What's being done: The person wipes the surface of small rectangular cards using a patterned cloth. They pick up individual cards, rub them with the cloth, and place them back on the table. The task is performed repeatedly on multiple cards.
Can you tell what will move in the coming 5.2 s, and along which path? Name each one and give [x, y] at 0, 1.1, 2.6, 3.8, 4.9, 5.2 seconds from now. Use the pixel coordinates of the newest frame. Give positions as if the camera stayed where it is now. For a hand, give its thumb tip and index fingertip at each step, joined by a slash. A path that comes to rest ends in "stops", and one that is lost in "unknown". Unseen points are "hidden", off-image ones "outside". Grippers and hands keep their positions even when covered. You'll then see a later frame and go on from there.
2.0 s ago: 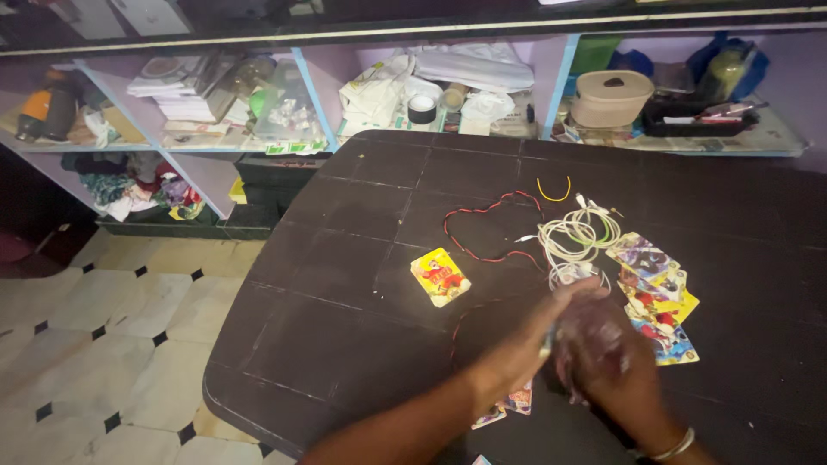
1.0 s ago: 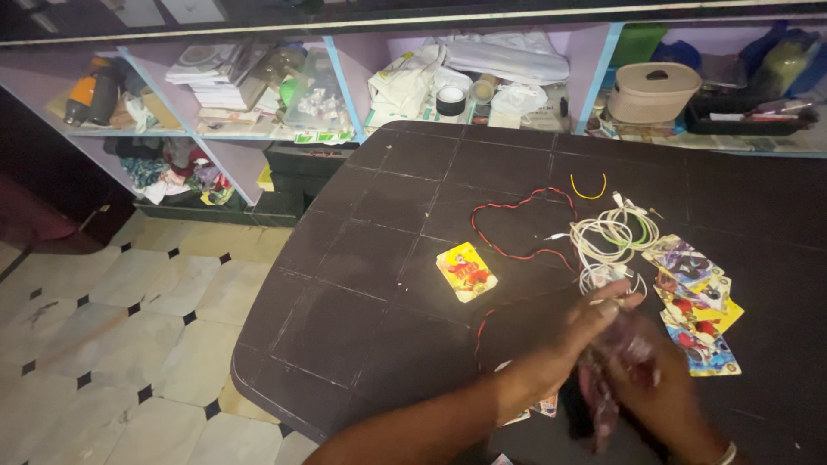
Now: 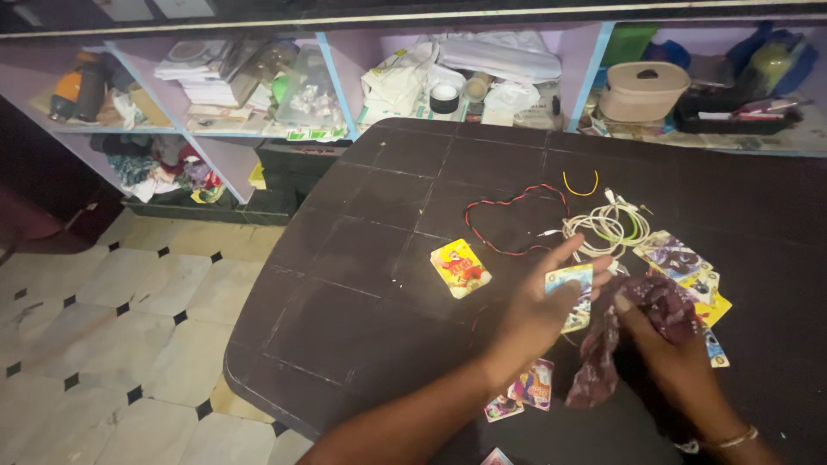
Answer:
maroon patterned cloth: [627, 325] [580, 367] [579, 361] [623, 336] [656, 270] [599, 287]
yellow picture card with blue reverse: [570, 296] [591, 303] [584, 287] [622, 283] [610, 310] hidden
left hand: [576, 282]/[578, 241] [581, 269]/[610, 259] [565, 277]/[587, 259] [589, 308]/[606, 280] [605, 333]/[612, 275] [572, 281]/[589, 263]
right hand: [621, 306]/[615, 299] [580, 373]/[585, 337] [580, 365]/[578, 324] [616, 311]/[619, 293] [622, 305]/[632, 274] [577, 355]/[563, 311]

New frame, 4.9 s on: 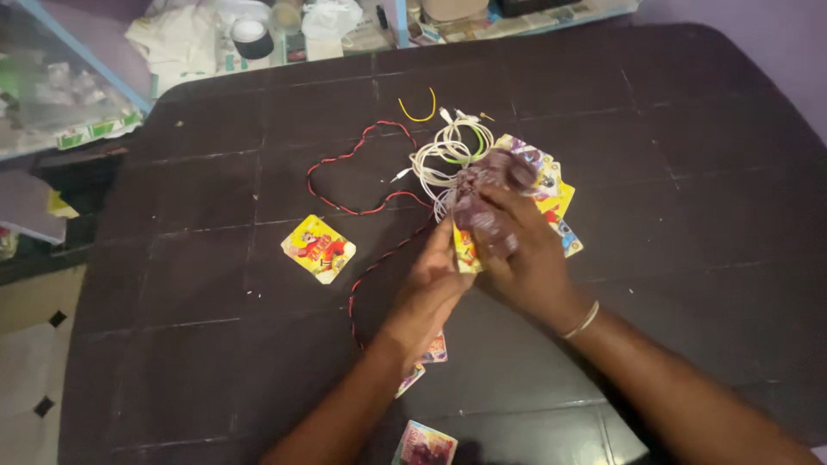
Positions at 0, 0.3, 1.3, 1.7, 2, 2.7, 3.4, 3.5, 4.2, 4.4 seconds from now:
maroon patterned cloth: [492, 196] [449, 230] [439, 231] [439, 223] [456, 205] [438, 213] [457, 206] [467, 185] [451, 241] [437, 238]
yellow picture card with blue reverse: [467, 248] hidden hidden [394, 210] [394, 209] [393, 205] [404, 217] [406, 219] [415, 229] hidden
left hand: [466, 275]/[461, 210] [417, 236]/[435, 205] [378, 228]/[422, 209] [358, 224]/[412, 193] [391, 232]/[434, 214] [367, 220]/[415, 200] [403, 232]/[447, 218] [434, 241]/[462, 224] [421, 232]/[395, 195] [386, 225]/[452, 221]
right hand: [473, 242]/[472, 208] [448, 306]/[420, 268] [439, 364]/[419, 273] [435, 355]/[423, 247] [434, 343]/[431, 228] [437, 348]/[429, 241] [432, 332]/[431, 249] [446, 296]/[454, 219] [465, 275]/[457, 243] [427, 340]/[434, 262]

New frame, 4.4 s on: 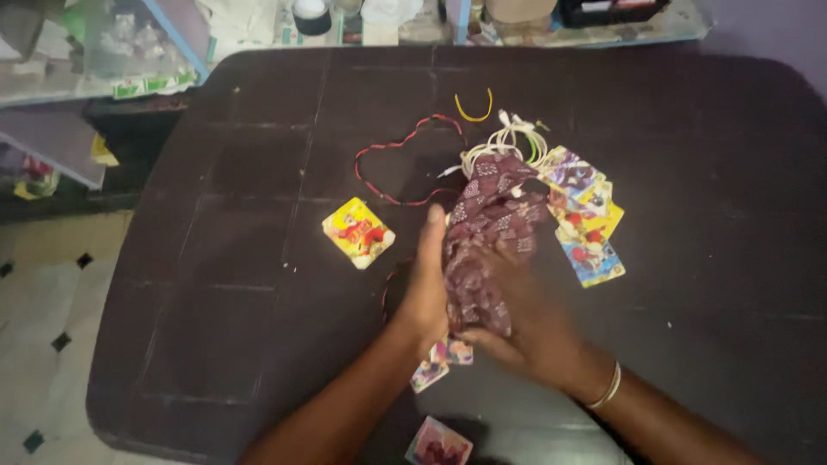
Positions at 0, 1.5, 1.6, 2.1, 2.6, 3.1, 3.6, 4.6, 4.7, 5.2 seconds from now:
maroon patterned cloth: [488, 232] [497, 229] [505, 216] [498, 218] [489, 220] [528, 269] [510, 224] [681, 183] stops
yellow picture card with blue reverse: hidden hidden [454, 269] [472, 253] [488, 239] [503, 226] [470, 229] [472, 233] [471, 226] [390, 201]
left hand: [438, 212]/[503, 217] [443, 218]/[524, 222] [440, 203]/[519, 203] [443, 210]/[509, 220] [432, 209]/[488, 217] [478, 217]/[476, 185] [455, 211]/[472, 183] [471, 219]/[462, 175] [466, 216]/[465, 177] [374, 189]/[382, 161]
right hand: [463, 334]/[482, 257] [460, 385]/[472, 277] [464, 359]/[475, 257] [464, 356]/[471, 256] [456, 367]/[463, 272] [526, 247]/[510, 230] [487, 272]/[510, 226] [680, 193]/[732, 186] [657, 188]/[688, 179] [409, 211]/[411, 183]

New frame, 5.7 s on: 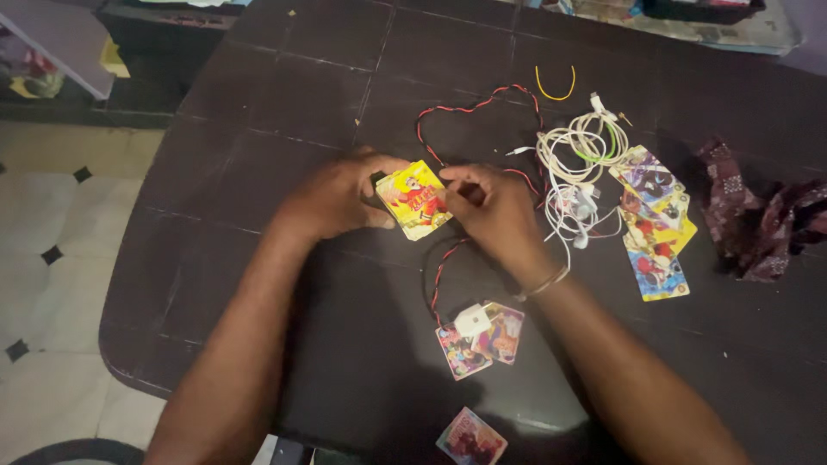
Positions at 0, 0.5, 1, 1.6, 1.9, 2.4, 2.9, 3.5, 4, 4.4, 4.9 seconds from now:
maroon patterned cloth: [760, 220] [760, 220] [760, 220] [760, 220] [760, 220] [760, 220] [747, 224] [732, 228] [592, 231] [597, 213] [590, 292]
yellow picture card with purple reverse: [643, 174] [643, 174] [643, 174] [643, 174] [643, 174] [707, 162] [578, 218] [551, 219] [551, 224] [550, 229] [549, 234]
left hand: [385, 230]/[405, 169] [389, 223]/[400, 169] [388, 220]/[399, 174] [385, 180]/[379, 121] [386, 145]/[370, 96] [610, 236]/[610, 182] [580, 235]/[578, 209] [559, 246]/[577, 209] [555, 207]/[580, 201] [548, 197]/[585, 195] [561, 217]/[607, 213]
right hand: [443, 200]/[447, 177] [440, 242]/[435, 186] [440, 236]/[435, 190] [599, 199]/[607, 171] [673, 186]/[724, 159] [732, 178]/[748, 177] [729, 217]/[759, 193] [763, 211]/[756, 221] [588, 269]/[604, 223] [550, 286]/[568, 247] [581, 268]/[577, 257]

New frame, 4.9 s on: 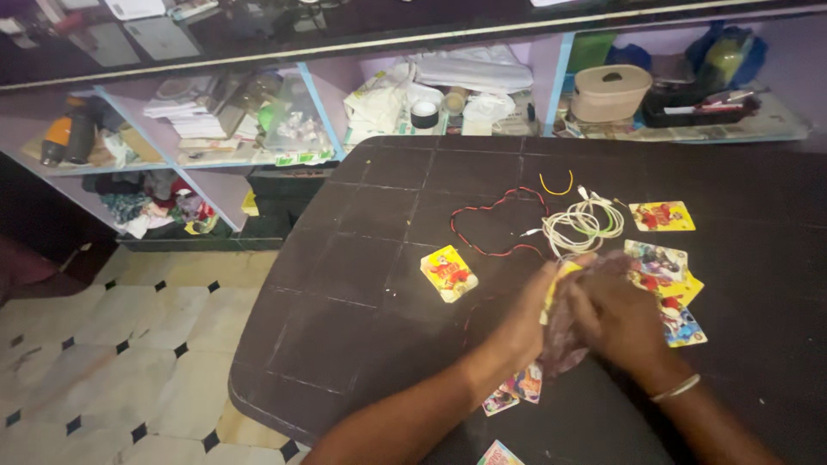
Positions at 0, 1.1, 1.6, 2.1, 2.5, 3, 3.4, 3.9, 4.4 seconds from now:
maroon patterned cloth: [575, 316] [548, 362] [559, 352] [570, 340] [568, 351] [571, 351] [563, 363] [555, 377] [588, 344]
yellow picture card with purple reverse: [558, 287] [569, 278] [580, 264] [549, 298] [562, 289] [577, 277] [590, 268] [576, 270] [573, 284]
left hand: [548, 265]/[589, 261] [545, 262]/[593, 279] [540, 271]/[596, 274] [544, 262]/[584, 279] [546, 268]/[590, 281] [564, 277]/[596, 290] [560, 273]/[593, 283] [550, 265]/[578, 285] [564, 274]/[559, 252]
right hand: [569, 301]/[567, 294] [542, 327]/[547, 324] [562, 305]/[562, 290] [572, 293]/[575, 275] [568, 300]/[568, 280] [575, 289]/[577, 268] [557, 303]/[560, 286] [554, 318]/[555, 300] [603, 287]/[603, 274]

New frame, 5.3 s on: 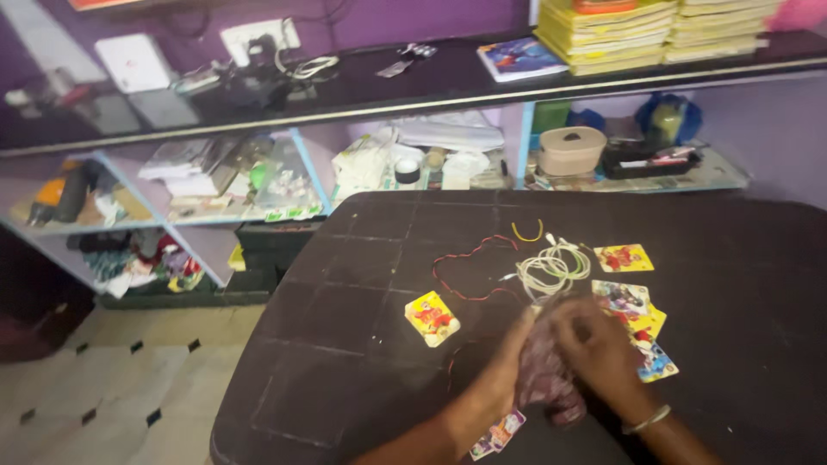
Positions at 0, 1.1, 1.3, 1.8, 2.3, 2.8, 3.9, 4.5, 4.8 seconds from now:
maroon patterned cloth: [548, 368] [532, 380] [556, 374] [555, 361] [583, 352] [552, 333] [530, 376] [557, 350] [545, 385]
yellow picture card with purple reverse: hidden hidden hidden outside [543, 343] [513, 319] [526, 313] [510, 321] [523, 330]
left hand: [524, 312]/[562, 317] [527, 316]/[539, 293] [527, 316]/[534, 293] outside [550, 335]/[552, 315] [493, 298]/[539, 296] [528, 315]/[510, 275] [513, 311]/[527, 282] [507, 305]/[537, 295]
right hand: [554, 324]/[551, 317] [529, 346]/[532, 341] [532, 349]/[535, 338] [540, 329]/[536, 325] [584, 295]/[581, 291] [510, 362]/[510, 351] [530, 350]/[534, 335] [562, 318]/[562, 308] [531, 343]/[530, 333]

